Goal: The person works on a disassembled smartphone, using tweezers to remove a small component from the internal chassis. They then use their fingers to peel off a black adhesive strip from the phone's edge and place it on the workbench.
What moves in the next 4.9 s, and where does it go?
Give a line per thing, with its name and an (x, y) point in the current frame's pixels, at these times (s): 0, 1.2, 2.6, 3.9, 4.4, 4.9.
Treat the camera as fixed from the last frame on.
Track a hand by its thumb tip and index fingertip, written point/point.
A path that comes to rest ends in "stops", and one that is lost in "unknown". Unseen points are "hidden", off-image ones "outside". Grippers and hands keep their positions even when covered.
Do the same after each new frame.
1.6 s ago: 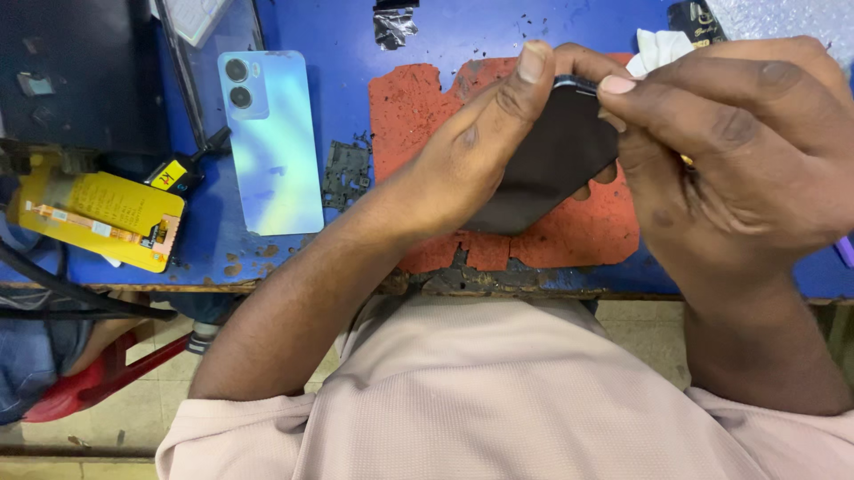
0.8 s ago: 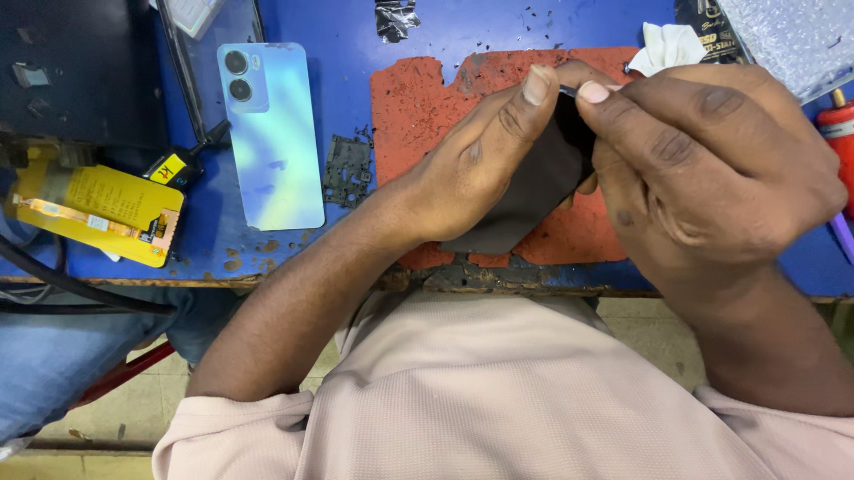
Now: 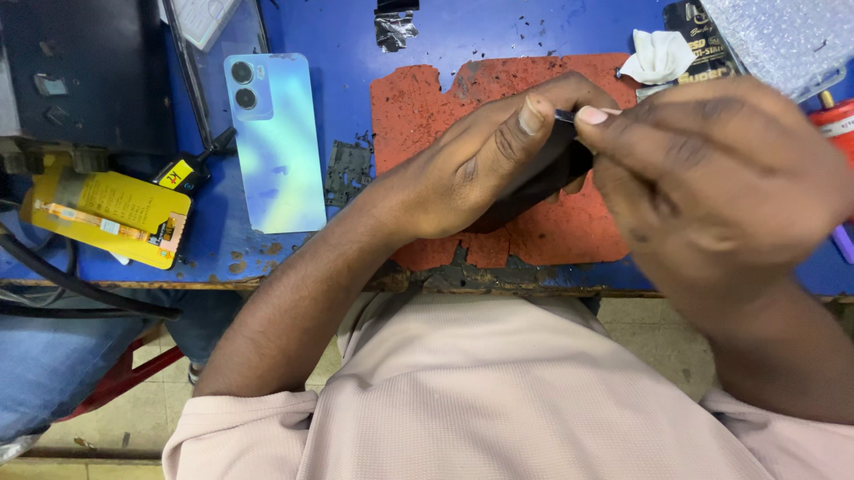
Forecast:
smartphone chassis with blue edges: (536, 173) (536, 184) (540, 202) (511, 218) (514, 219) (527, 218)
display panel with grey back and orange flex cable: (536, 180) (536, 189) (541, 210) (509, 227) (510, 229) (523, 228)
left hand: (534, 109)/(604, 144) (514, 143)/(594, 158) (501, 213)/(504, 185) (463, 217)/(473, 217) (572, 270)/(483, 199) (571, 232)/(490, 196)
right hand: (605, 132)/(598, 118) (590, 141)/(594, 114) (583, 190)/(562, 167) (553, 225)/(543, 197) (556, 215)/(537, 182) (591, 198)/(580, 167)

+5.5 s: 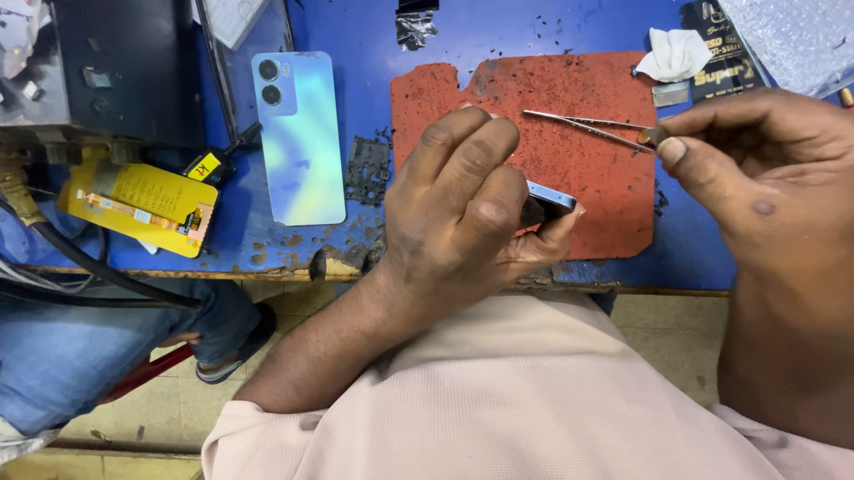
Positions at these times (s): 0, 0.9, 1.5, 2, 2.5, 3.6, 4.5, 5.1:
smartphone chassis with blue edges: (542, 203) (523, 178) (511, 174) (500, 170) (500, 149) (527, 190) (522, 186) (469, 167)
display panel with grey back and orange flex cable: (536, 213) hidden hidden hidden hidden hidden hidden (484, 176)
thin silver cutter blade: (657, 136) (593, 169) (579, 184) (581, 186) (588, 190) hidden (617, 194) (617, 194)
left hand: (582, 202)/(517, 179) (587, 183)/(548, 207) (578, 173)/(554, 200) (572, 167)/(546, 201) (553, 199)/(552, 177) (498, 184)/(511, 173) (533, 173)/(523, 159) (450, 132)/(407, 134)
right hand: (673, 137)/(682, 124) (606, 175)/(607, 160) (586, 191)/(592, 178) (589, 194)/(592, 182) (597, 185)/(609, 165) (544, 286)/(547, 202) (533, 301)/(527, 220) (515, 278)/(508, 216)

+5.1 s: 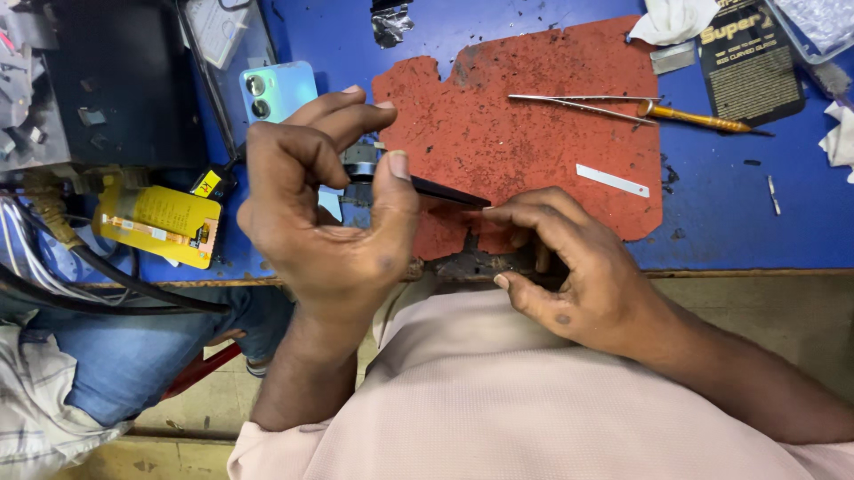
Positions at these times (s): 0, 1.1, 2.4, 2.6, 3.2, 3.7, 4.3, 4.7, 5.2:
smartphone chassis with blue edges: (416, 184) (362, 185) (361, 159) (363, 155) (328, 146) (376, 173) (393, 176) (441, 178) (449, 282)
display panel with grey back and orange flex cable: (434, 192) (366, 244) (413, 217) (431, 239) (630, 198) (832, 36) (674, 72) stops
left hand: (396, 149)/(341, 162) (405, 215)/(335, 144) (265, 159)/(376, 72) (268, 159)/(382, 63) (160, 163)/(289, 86) (217, 145)/(341, 99) (237, 166)/(345, 98) (324, 267)/(373, 113) (387, 207)/(454, 132)
right hand: (505, 281)/(490, 218) (454, 267)/(451, 209) (451, 203)/(445, 190) (477, 218)/(471, 204) (672, 274)/(675, 253) (843, 100)/(844, 74) (852, 116)/(836, 50) (471, 268)/(499, 116) (461, 294)/(415, 308)

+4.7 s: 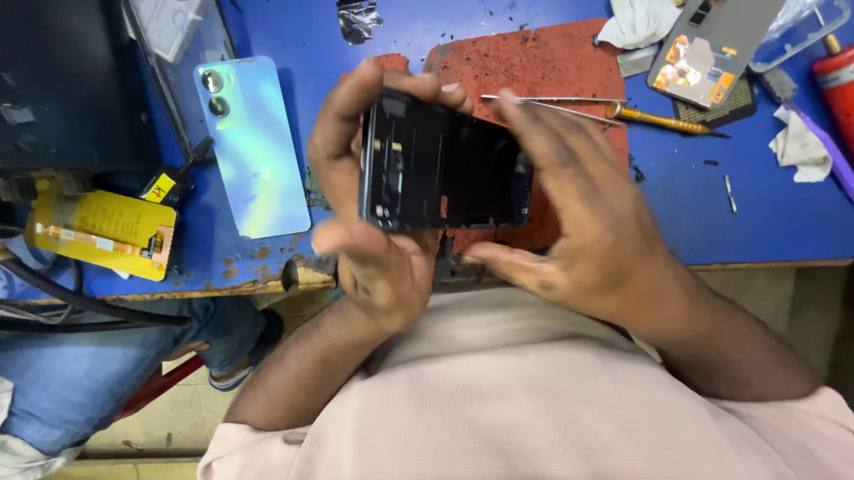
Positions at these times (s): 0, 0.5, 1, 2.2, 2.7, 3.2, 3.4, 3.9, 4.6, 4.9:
smartphone chassis with blue edges: (447, 163) (451, 273) (426, 279) (454, 172) (455, 174) (458, 174) (459, 177) (466, 176) stops
thin silver cutter blade: (591, 179) (591, 179) (591, 179) (407, 174) (397, 151) (394, 153) (394, 158) (398, 163) (397, 171) (399, 180)
left hand: (329, 258)/(370, 96) (393, 193)/(452, 119) (391, 239)/(450, 166) (397, 221)/(389, 118) (400, 221)/(394, 123) (402, 223)/(394, 128) stops
right hand: (471, 259)/(504, 98) (462, 285)/(418, 300) (473, 268)/(455, 255) (425, 181)/(425, 156) (419, 166)/(424, 147) (413, 172)/(419, 151) (414, 181)/(423, 159) (417, 185)/(426, 166) (410, 193)/(419, 172) (411, 199)/(419, 180)

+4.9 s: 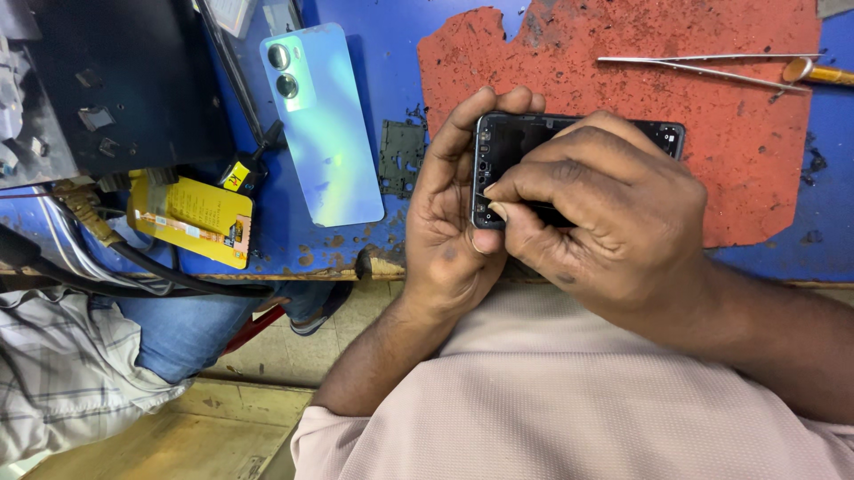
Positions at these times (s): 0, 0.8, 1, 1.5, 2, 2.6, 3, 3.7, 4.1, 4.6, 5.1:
smartphone chassis with blue edges: (574, 173) (575, 172) (576, 173) (574, 173) (572, 172) (561, 179) (536, 260) (513, 257) (508, 245) (473, 201) (467, 169)
thin silver cutter blade: (486, 199) (482, 205) (479, 213) (482, 209) (475, 214) (473, 227) (443, 185) (441, 196) (441, 214) (429, 269) (431, 296)
left hand: (494, 238)/(485, 106) (490, 232)/(482, 100) (489, 235)/(484, 103) (490, 234)/(484, 101) (487, 236)/(483, 101) (472, 241)/(487, 96) (408, 204)/(509, 105) (406, 159)/(518, 111) (396, 144)/(510, 104) (348, 99)/(462, 73) (338, 69)/(453, 49)
right hand: (498, 205)/(510, 185) (491, 208)/(506, 189) (488, 207)/(496, 196) (492, 210)/(507, 193) (493, 218)/(502, 205) (485, 227)/(489, 204) (469, 178)/(479, 161) (465, 195)/(471, 180) (458, 205)/(462, 188) (449, 266)/(449, 250) (454, 285)/(452, 277)

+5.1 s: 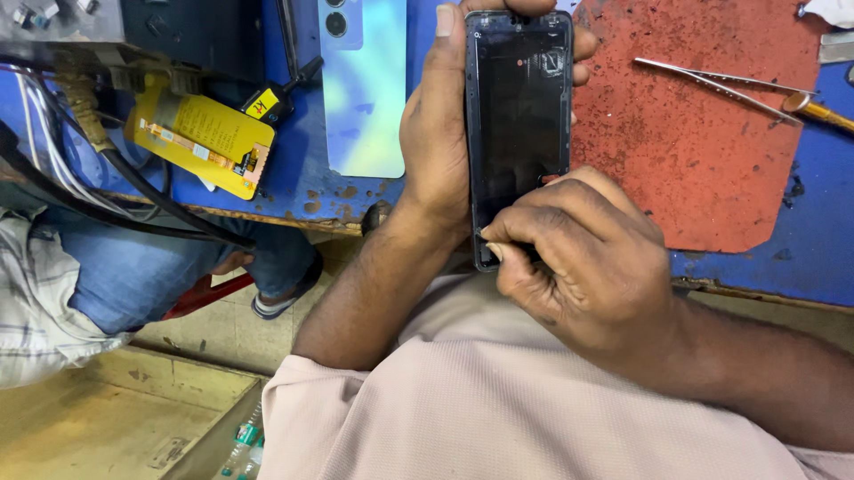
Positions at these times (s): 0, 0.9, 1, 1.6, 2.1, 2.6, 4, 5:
smartphone chassis with blue edges: (520, 140) (516, 143) (532, 147) (654, 76) (604, 125) (593, 157) (606, 157) (578, 168)
thin silver cutter blade: (483, 240) (613, 244) (627, 249) (646, 233) (661, 248) (540, 110) (514, 165) (514, 204)
left hand: (431, 18)/(536, 29) outside/(551, 15) outside/(576, 6) (609, 262)/(516, 58) (542, 222)/(517, 51) (555, 248)/(535, 80) (533, 225)/(543, 70) (519, 226)/(557, 93)
right hand: (492, 242)/(502, 228) (630, 232)/(623, 214) (643, 239)/(636, 217) (661, 232)/(671, 211) (683, 240)/(688, 219) (557, 115)/(575, 98) (526, 177)/(542, 154) (526, 210)/(524, 182)

